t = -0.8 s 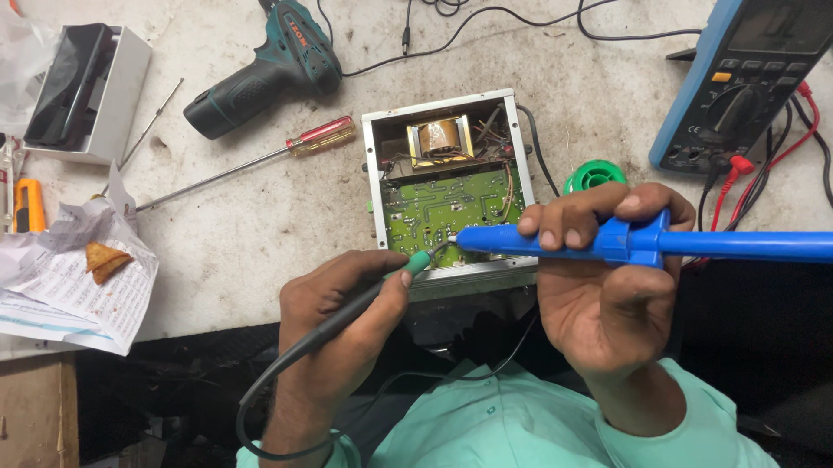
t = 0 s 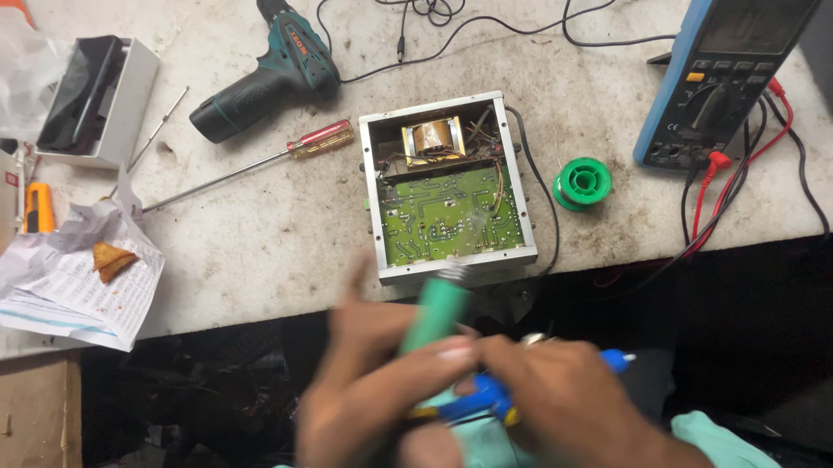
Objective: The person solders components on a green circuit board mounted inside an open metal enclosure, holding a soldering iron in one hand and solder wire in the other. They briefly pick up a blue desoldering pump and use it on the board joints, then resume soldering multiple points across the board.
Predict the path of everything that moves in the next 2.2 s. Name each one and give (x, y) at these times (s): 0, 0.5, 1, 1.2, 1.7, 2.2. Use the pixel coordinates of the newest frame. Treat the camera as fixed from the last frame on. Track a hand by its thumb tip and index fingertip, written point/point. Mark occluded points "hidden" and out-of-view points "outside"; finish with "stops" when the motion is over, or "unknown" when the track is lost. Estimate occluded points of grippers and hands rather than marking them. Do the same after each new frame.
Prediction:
green and black soldering iron: (427, 331) (256, 313) (381, 294) (383, 291) (393, 296) (395, 297)
blue desoldering pump: (492, 394) (566, 322) (726, 161) (713, 150) (619, 129) (601, 130)
left hand: (476, 374)/(460, 323) (264, 324)/(275, 270) (403, 277)/(402, 255) (403, 279)/(399, 257) (416, 284)/(408, 259) (417, 281)/(412, 257)
right hand: (501, 407)/(482, 360) (536, 376)/(539, 311) (807, 215)/(708, 131) (797, 201)/(683, 131) (682, 156)/(604, 115) (655, 148)/(585, 106)

